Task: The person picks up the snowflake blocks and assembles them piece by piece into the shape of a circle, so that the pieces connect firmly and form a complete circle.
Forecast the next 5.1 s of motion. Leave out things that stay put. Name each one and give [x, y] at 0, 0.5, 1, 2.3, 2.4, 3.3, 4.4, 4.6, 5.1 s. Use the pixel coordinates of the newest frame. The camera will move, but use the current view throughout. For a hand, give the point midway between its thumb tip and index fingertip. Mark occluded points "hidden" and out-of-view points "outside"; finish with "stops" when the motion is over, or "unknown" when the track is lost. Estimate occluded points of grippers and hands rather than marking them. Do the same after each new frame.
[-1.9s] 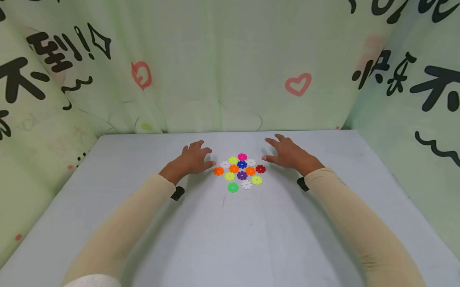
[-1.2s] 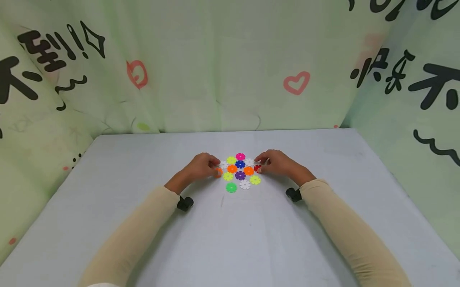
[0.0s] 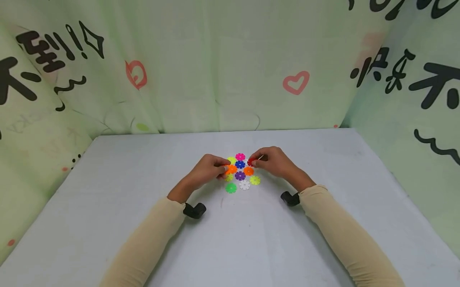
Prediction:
red snowflake block: [252, 162] [245, 165] [241, 163] [237, 165] [235, 164] [234, 163] [236, 167] [235, 166] [231, 168]
yellow snowflake block: [255, 180] [255, 180] [255, 180] [255, 180] [255, 180] [254, 170] [241, 161] [240, 160] [238, 163]
right hand: [256, 162] [252, 164] [251, 164] [248, 167] [252, 168] [257, 170] [247, 156] [248, 157] [247, 160]

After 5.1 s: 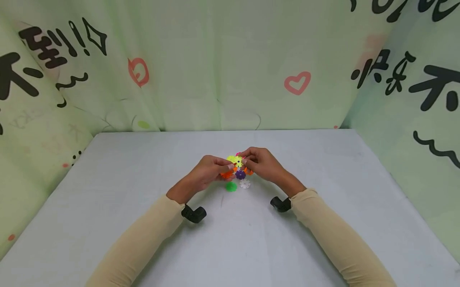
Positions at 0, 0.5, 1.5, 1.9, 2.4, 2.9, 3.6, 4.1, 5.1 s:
orange snowflake block: [226, 175] [222, 173] [220, 174] [219, 176] [221, 176] [221, 173] hidden hidden [220, 182]
red snowflake block: [232, 167] [228, 169] [224, 170] [223, 172] [224, 172] [224, 168] [225, 171] [225, 173] [225, 177]
yellow snowflake block: [239, 162] [236, 164] [231, 164] [231, 167] [232, 168] [232, 164] [232, 164] [231, 164] [230, 171]
orange snowflake block: [249, 171] [249, 171] [248, 170] [250, 171] [245, 165] [240, 164] [239, 166] stops
right hand: [248, 159] [245, 160] [254, 171] [257, 169] [254, 165] [250, 163] [248, 167] stops

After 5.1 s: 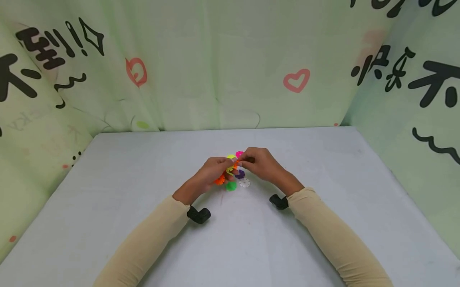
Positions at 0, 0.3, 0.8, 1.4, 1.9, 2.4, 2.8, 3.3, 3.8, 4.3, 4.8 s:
yellow snowflake block: [229, 170] [225, 167] [223, 165] [226, 168] [226, 167] [226, 169] [226, 170] [224, 171] [224, 171] [224, 168] [218, 170]
orange snowflake block: [236, 164] [233, 164] [230, 160] [232, 163] [232, 163] [232, 166] [233, 167] [232, 167] [232, 167] [231, 166] [225, 167]
white snowflake block: hidden hidden [248, 160] [249, 160] [247, 163] [242, 164] [240, 163] [239, 164] [238, 163] [237, 162] [227, 156]
right hand: [245, 163] [247, 162] [255, 157] [255, 160] [253, 161] [249, 162] [246, 160] [245, 160] [245, 160] [245, 158] [249, 171]

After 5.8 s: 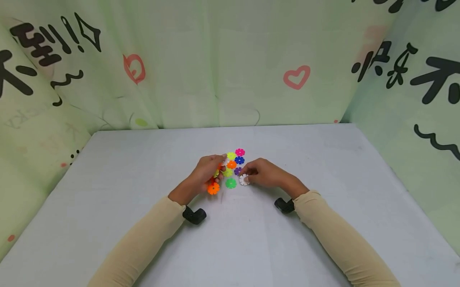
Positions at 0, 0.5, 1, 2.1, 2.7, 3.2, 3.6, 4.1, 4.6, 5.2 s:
orange snowflake block: [213, 188] [215, 192] [218, 191] [226, 188] [217, 189] [211, 192] [212, 195] [212, 196] [215, 197] [218, 199]
red snowflake block: [215, 180] [217, 183] [219, 183] [224, 180] [218, 181] [212, 183] [211, 188] [211, 188] [215, 189] [217, 190]
white snowflake block: [225, 160] [230, 165] [231, 164] [229, 159] [230, 162] [223, 163] [219, 164] [220, 167] [222, 168] [223, 169]
white snowflake block: [244, 180] [240, 165] [239, 162] [239, 160] [238, 161] [230, 162] [228, 163] [226, 166] [229, 164] hidden
purple snowflake block: [238, 171] [238, 171] [238, 171] [238, 171] [238, 171] [238, 171] [238, 171] [239, 172] [239, 169] [240, 161]
right hand: [248, 178] [248, 164] [246, 161] [247, 159] [245, 161] [239, 163] [245, 169] [246, 172] [246, 167] [246, 159]

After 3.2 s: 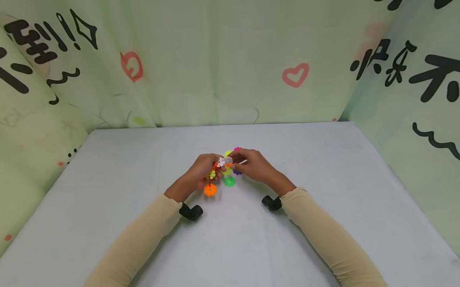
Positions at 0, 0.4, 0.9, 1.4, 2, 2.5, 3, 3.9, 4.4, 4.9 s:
orange snowflake block: [210, 191] [210, 194] [210, 194] [214, 196] [216, 197] [216, 196] [213, 196] [213, 197] [215, 197] [217, 196]
yellow snowflake block: [212, 174] [209, 177] stops
purple snowflake block: [237, 171] [237, 169] [238, 171] [238, 168] [238, 159] [235, 159] stops
right hand: [238, 161] [244, 167] [244, 171] [245, 166] [244, 158] [242, 156] [240, 157] [238, 158] [238, 159] [241, 156]

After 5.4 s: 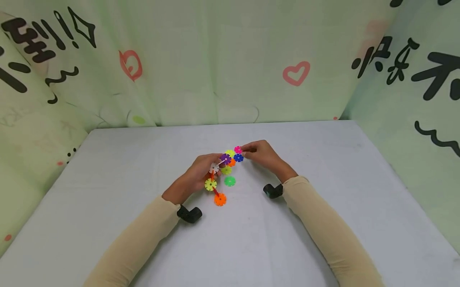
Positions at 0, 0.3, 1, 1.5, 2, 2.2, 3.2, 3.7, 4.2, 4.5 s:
orange snowflake block: [220, 200] [221, 201] [223, 204] [226, 201] [227, 200] [227, 200] [227, 207] [225, 208] [225, 204] [226, 203]
red snowflake block: [216, 192] [216, 194] [218, 197] [220, 194] [221, 193] [221, 192] [221, 200] stops
yellow snowflake block: [211, 184] [211, 187] [212, 190] [214, 187] [214, 187] [214, 186] [214, 194] [213, 193] stops
white snowflake block: [214, 168] [215, 170] [216, 172] [218, 170] [218, 169] [218, 168] [216, 178] [216, 177] [215, 174] [214, 172]
blue snowflake block: [239, 158] [238, 158] [240, 154] [238, 154] [235, 156] [234, 156] [233, 163] [234, 164] [230, 161] [229, 160]
left hand: [229, 156] [231, 158] [231, 158] [233, 156] [233, 155] [233, 154] [238, 164] [240, 163] [237, 159] [236, 157]

